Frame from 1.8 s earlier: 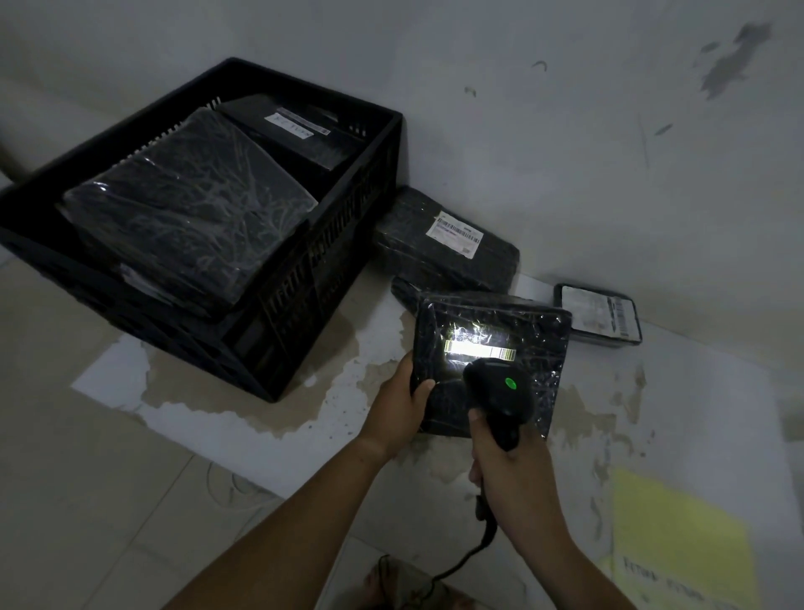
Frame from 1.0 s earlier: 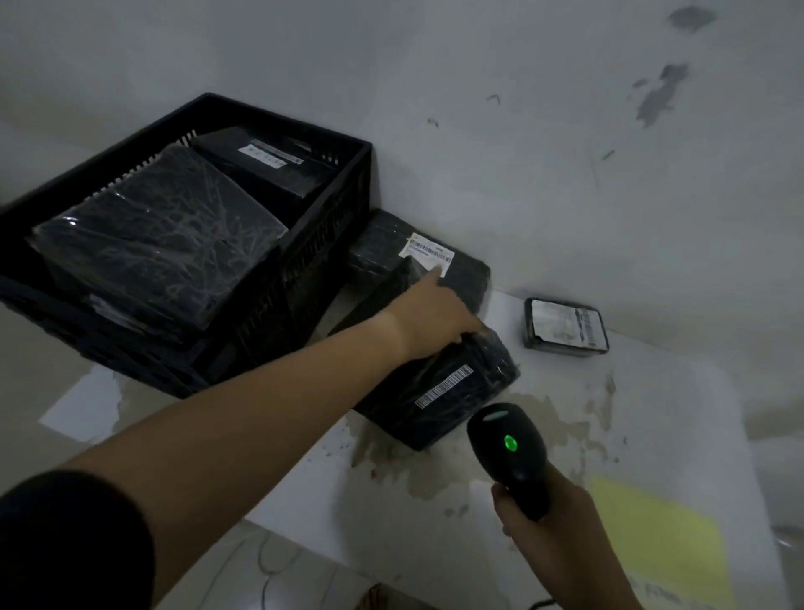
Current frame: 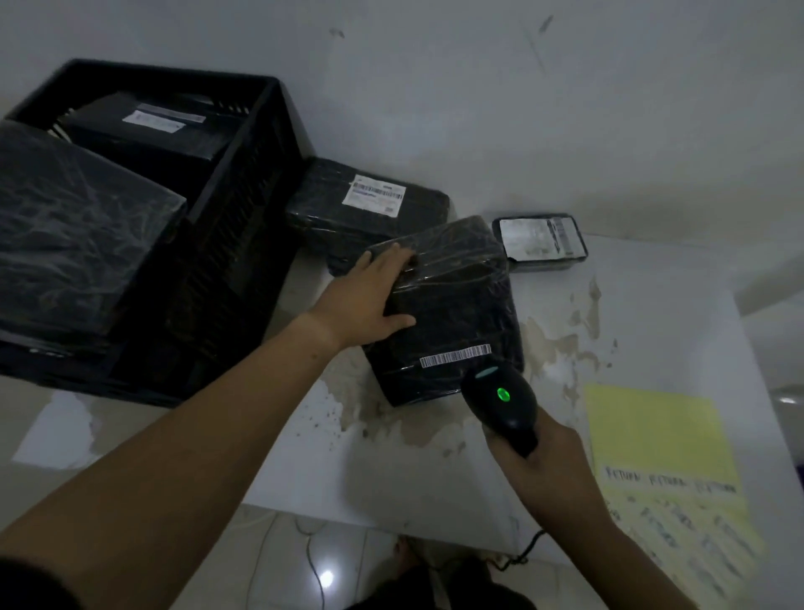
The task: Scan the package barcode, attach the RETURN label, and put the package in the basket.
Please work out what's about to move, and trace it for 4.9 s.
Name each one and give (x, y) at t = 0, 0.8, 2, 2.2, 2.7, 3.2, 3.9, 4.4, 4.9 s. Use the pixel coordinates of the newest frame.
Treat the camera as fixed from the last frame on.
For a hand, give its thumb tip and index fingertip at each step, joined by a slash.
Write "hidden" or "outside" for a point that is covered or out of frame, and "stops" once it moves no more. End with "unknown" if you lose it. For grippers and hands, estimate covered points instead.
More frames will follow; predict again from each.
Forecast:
black handheld barcode scanner: (504, 406) (505, 430) (501, 414) (498, 404) (493, 405) (492, 407) (504, 398) (507, 402) (505, 406)
left hand: (417, 321)/(409, 247) (411, 333)/(438, 250) (411, 334)/(436, 251) (411, 335)/(437, 251) (411, 334)/(436, 250) (410, 329)/(434, 246) (404, 312)/(431, 239) stops
right hand: (488, 433)/(504, 441) (488, 457)/(503, 475) (482, 437)/(496, 460) (478, 424)/(492, 445) (475, 427)/(487, 443) (474, 430)/(488, 451) (481, 418)/(494, 444) (485, 421)/(495, 449) (482, 425)/(489, 453)

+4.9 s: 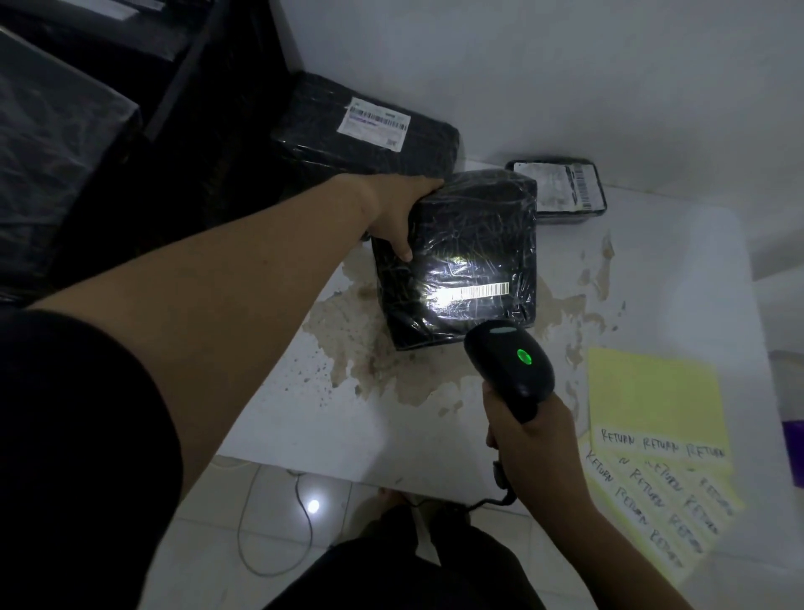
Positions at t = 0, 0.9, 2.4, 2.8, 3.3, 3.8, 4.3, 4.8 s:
square black wrapped package: (459, 260) (458, 262) (440, 323) stops
black handheld barcode scanner: (514, 371) (521, 375) (558, 312) stops
left hand: (409, 260)/(439, 176) (409, 263)/(434, 183) (572, 502)/(589, 462) (598, 437)/(609, 382) (603, 439)/(606, 381) stops
right hand: (490, 391)/(495, 420) (492, 392)/(496, 419) (653, 450)/(657, 423) (636, 454)/(637, 429) (635, 452)/(633, 434) (629, 451)/(634, 442) (633, 449)/(637, 435) (635, 444)/(636, 438)

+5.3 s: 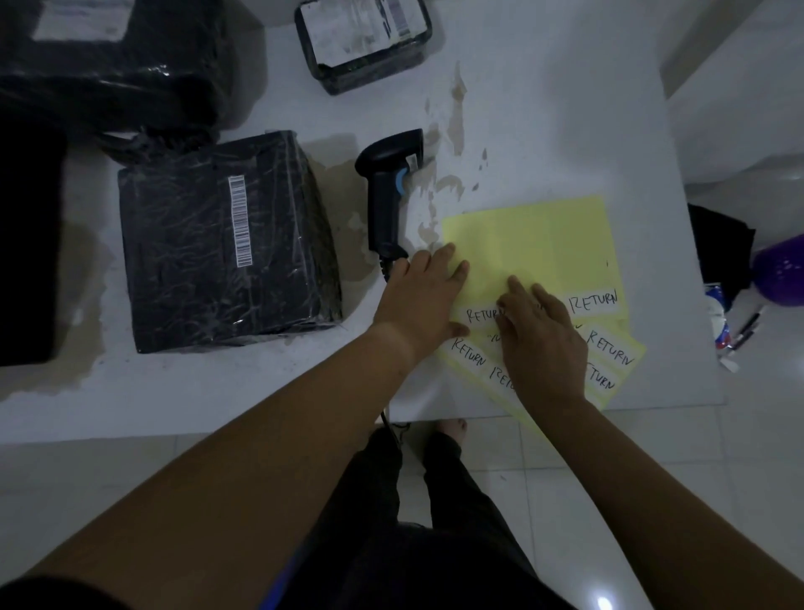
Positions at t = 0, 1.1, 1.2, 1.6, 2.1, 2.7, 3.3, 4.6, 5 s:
white RETURN label: (482, 316) (482, 316) (482, 316) (482, 316) (482, 316) (482, 316) (488, 311) (192, 221) (200, 232)
left hand: (469, 323)/(463, 253) (469, 323)/(463, 253) (469, 323)/(463, 253) (471, 324)/(463, 253) (470, 324)/(465, 253) (470, 324)/(465, 254) (468, 335)/(465, 255) (174, 189)/(171, 199) (198, 211)/(179, 202)
right hand: (505, 314)/(508, 305) (513, 309)/(513, 308) (509, 310)/(513, 299) (504, 314)/(507, 307) (507, 309)/(510, 307) (508, 311)/(513, 296) (513, 304)/(511, 307) (191, 242)/(206, 234) (197, 247)/(204, 243)

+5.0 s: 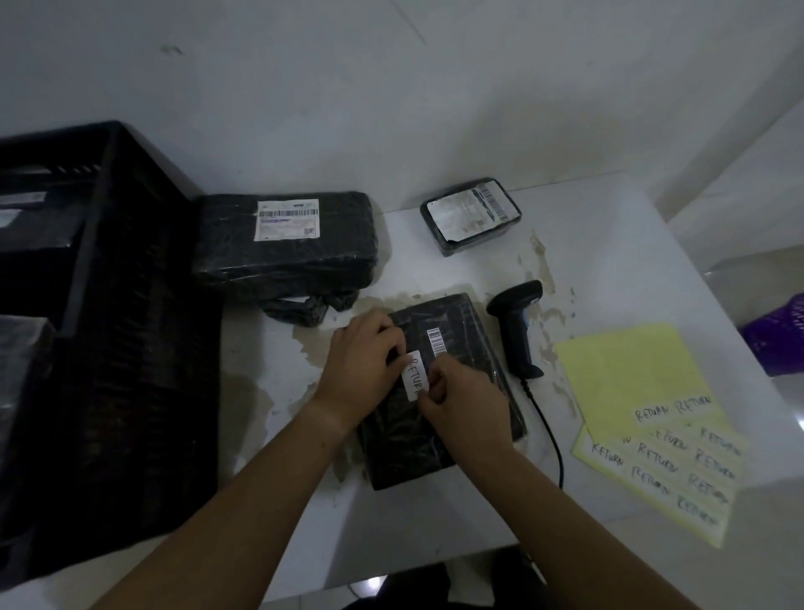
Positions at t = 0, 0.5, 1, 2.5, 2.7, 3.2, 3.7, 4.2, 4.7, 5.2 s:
square black wrapped package: (431, 390) (431, 390) (415, 377) outside outside outside outside outside outside hidden
small black package with white shipping label: (470, 215) (470, 215) (470, 215) (470, 215) (470, 215) (470, 215) (467, 214) (443, 326) (450, 401) (455, 400)
white RETURN label: (415, 375) (415, 375) (385, 366) outside outside hidden hidden hidden hidden hidden
left hand: (411, 358)/(399, 353) (403, 342)/(386, 310) (360, 420)/(337, 384) outside outside (436, 216)/(427, 193) (456, 238)/(445, 220) (440, 364)/(382, 332) (449, 446)/(425, 440) (462, 431)/(415, 368)
right hand: (422, 388)/(435, 385) (426, 439)/(426, 406) (492, 420)/(466, 386) outside (73, 177)/(66, 75) (515, 179)/(527, 135) (502, 215)/(497, 208) (496, 291)/(484, 276) (465, 349)/(456, 339) (493, 339)/(518, 319)

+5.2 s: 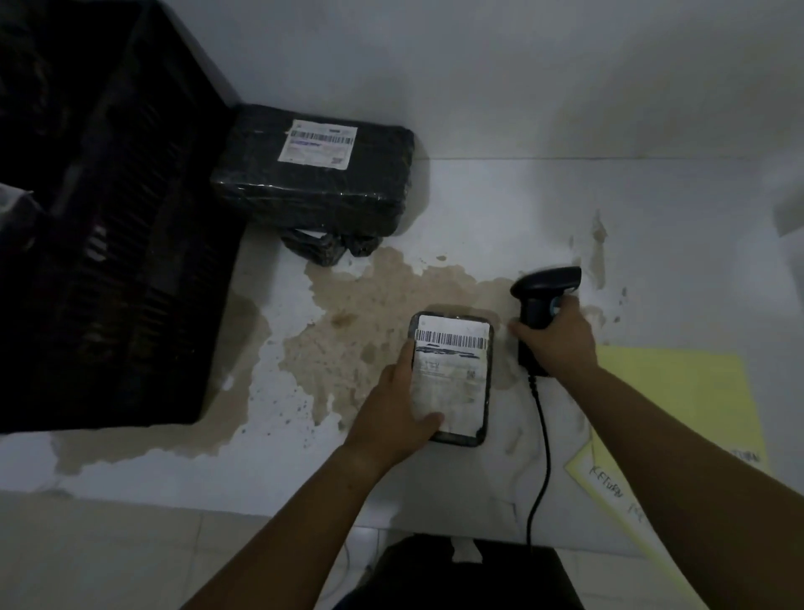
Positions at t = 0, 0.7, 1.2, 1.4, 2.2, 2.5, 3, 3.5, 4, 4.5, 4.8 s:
black handheld barcode scanner: (540, 312) (489, 443) (475, 455) (475, 458) (480, 469) (477, 469) (523, 382) (525, 308) stops
left hand: (446, 412)/(414, 334) (441, 418)/(410, 341) (444, 419)/(402, 346) (444, 418)/(402, 345) (445, 419)/(405, 344) (447, 417)/(405, 344) (436, 411)/(401, 345) (431, 381)/(412, 332) (478, 413)/(457, 368) (622, 472)/(628, 422) (607, 469)/(627, 422)
right hand: (512, 324)/(548, 308) (473, 464)/(471, 471) (456, 479)/(455, 481) (455, 484)/(455, 486) (456, 499)/(456, 500) (455, 499)/(454, 506) (499, 412)/(505, 399) (502, 328)/(533, 309) (708, 399)/(722, 376) (703, 470)/(698, 438) (712, 469)/(701, 444)

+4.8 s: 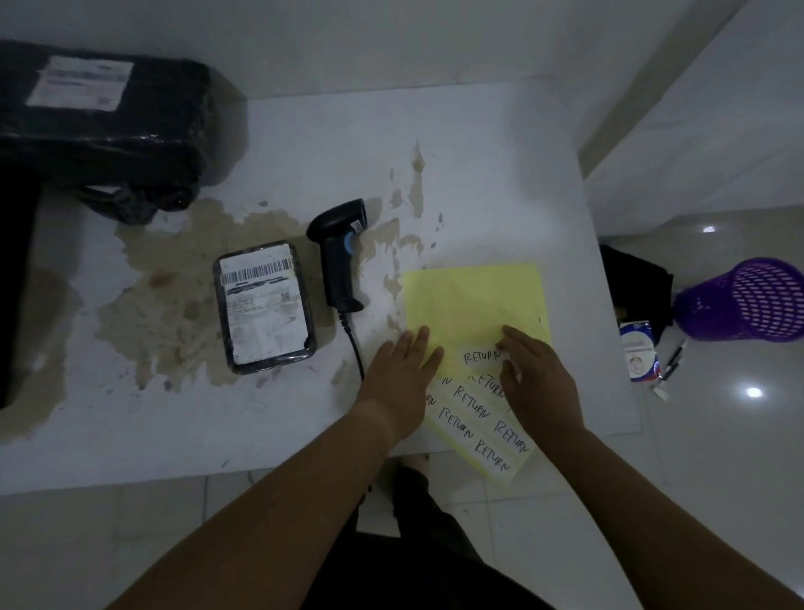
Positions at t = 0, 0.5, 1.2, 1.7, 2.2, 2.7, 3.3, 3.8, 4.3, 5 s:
left hand: (418, 382)/(437, 338) (419, 383)/(440, 339) (420, 384)/(440, 339) (421, 383)/(440, 339) (420, 383)/(441, 339) (418, 383)/(440, 339) (416, 384)/(440, 340) (414, 377)/(442, 339) (442, 401)/(432, 335) (443, 415)/(432, 336)
right hand: (507, 367)/(501, 347) (505, 361)/(505, 345) (500, 357)/(509, 332) (502, 353)/(511, 333) (515, 353)/(512, 352) (501, 366)/(499, 351) (501, 363)/(498, 349) (485, 369)/(478, 356) (472, 358)/(458, 345) (474, 356)/(461, 345)

